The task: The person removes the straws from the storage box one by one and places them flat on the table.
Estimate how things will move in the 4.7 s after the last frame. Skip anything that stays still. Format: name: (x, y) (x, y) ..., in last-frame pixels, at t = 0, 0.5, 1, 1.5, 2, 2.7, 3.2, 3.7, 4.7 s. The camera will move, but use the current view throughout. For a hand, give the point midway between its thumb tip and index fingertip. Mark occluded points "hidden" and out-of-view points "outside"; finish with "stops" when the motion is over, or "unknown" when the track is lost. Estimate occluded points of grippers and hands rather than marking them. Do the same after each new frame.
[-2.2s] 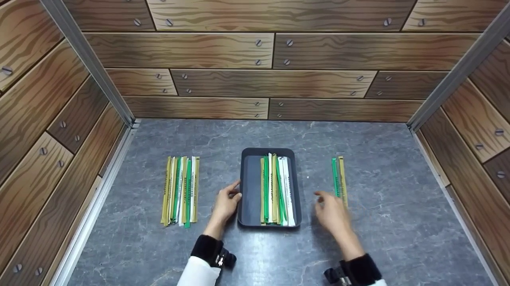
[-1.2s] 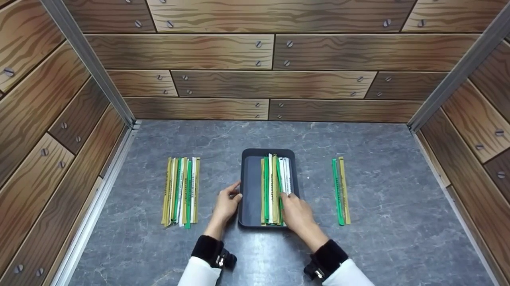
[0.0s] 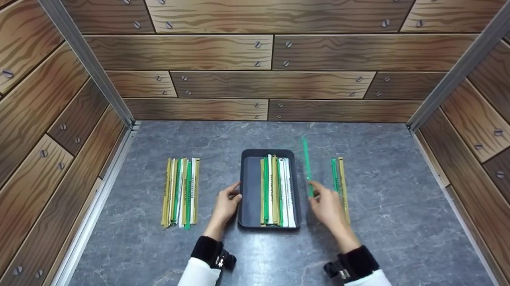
green wrapped straw: (308, 169) (341, 181) (348, 188) stops
yellow wrapped straw: (275, 189) (275, 189) (275, 189) (275, 189) (275, 189) (275, 188) (276, 188) (279, 187) (321, 176)
right hand: (317, 192) (346, 197) (356, 201) (347, 196) (303, 197) (280, 205) (282, 209) (287, 210) (330, 197)

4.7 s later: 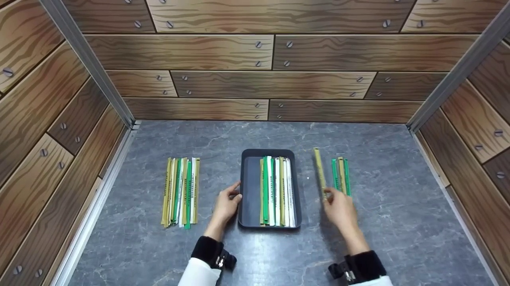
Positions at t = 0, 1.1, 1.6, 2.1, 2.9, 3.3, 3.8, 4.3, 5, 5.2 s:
yellow wrapped straw: (321, 176) (333, 188) stops
white wrapped straw: (290, 191) (290, 191) (289, 187) (286, 188) (284, 187) (283, 184) (289, 181) (330, 178) (340, 189) (340, 189)
right hand: (331, 197) (304, 195) (291, 202) (292, 208) (293, 207) (293, 201) (304, 196) (340, 196) (331, 197) (315, 197)

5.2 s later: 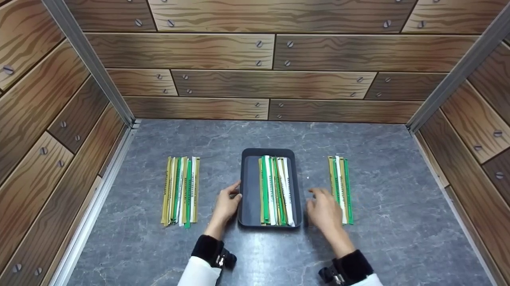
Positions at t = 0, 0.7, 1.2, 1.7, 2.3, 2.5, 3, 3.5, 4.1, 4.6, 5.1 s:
white wrapped straw: (288, 190) (288, 190) (287, 186) (285, 183) (292, 173) (306, 169) (322, 181) (328, 184) (328, 188) stops
left hand: (249, 189) (249, 190) (249, 190) (249, 190) (249, 189) (249, 190) (249, 190) (249, 190) (249, 190) (250, 188) (270, 193)
right hand: (315, 197) (290, 203) (292, 205) (293, 207) (306, 197) (319, 196) (331, 203) (335, 205) (308, 191) (305, 189) (304, 189)

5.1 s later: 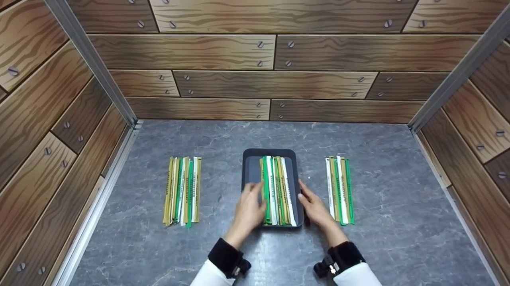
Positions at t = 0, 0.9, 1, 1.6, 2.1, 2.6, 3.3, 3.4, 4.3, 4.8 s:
yellow wrapped straw: (262, 186) (260, 185) (260, 185) (261, 184) (261, 177) (253, 172) (202, 183) (199, 186) (202, 189) (202, 189)
left hand: (271, 193) (273, 211) (273, 211) (269, 212) (268, 205) (260, 196) (210, 202) (207, 204) (228, 199) (268, 206)

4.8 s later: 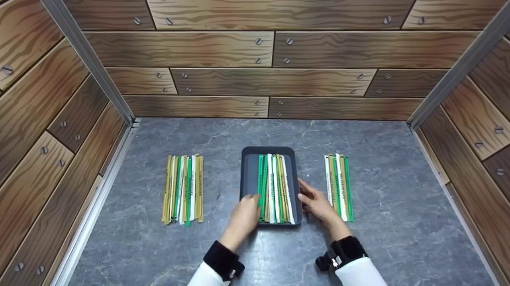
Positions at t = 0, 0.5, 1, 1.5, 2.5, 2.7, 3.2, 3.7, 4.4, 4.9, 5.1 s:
green wrapped straw: (260, 186) (257, 183) (252, 181) (254, 179) (190, 175) (181, 179) (180, 184) stops
left hand: (267, 204) (266, 212) (264, 212) (263, 205) (200, 202) (188, 204) (193, 201) (264, 197) (275, 206) (274, 206) (270, 206)

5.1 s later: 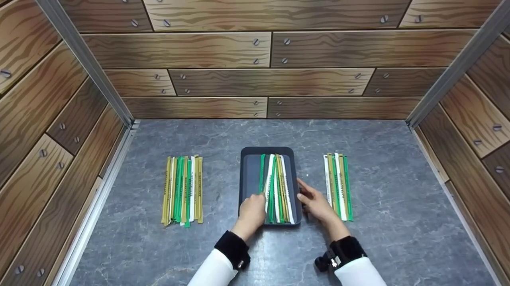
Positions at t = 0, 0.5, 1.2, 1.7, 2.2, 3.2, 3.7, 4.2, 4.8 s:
green wrapped straw: (261, 183) (260, 181) (200, 175) (182, 183) (184, 188) stops
yellow wrapped straw: (262, 189) (262, 189) (262, 189) (262, 189) (262, 189) (258, 182) (249, 178) (258, 173) (235, 170)
left hand: (269, 207) (266, 202) (205, 196) (193, 204) (210, 199) (267, 206) (264, 208) (267, 203) (237, 196)

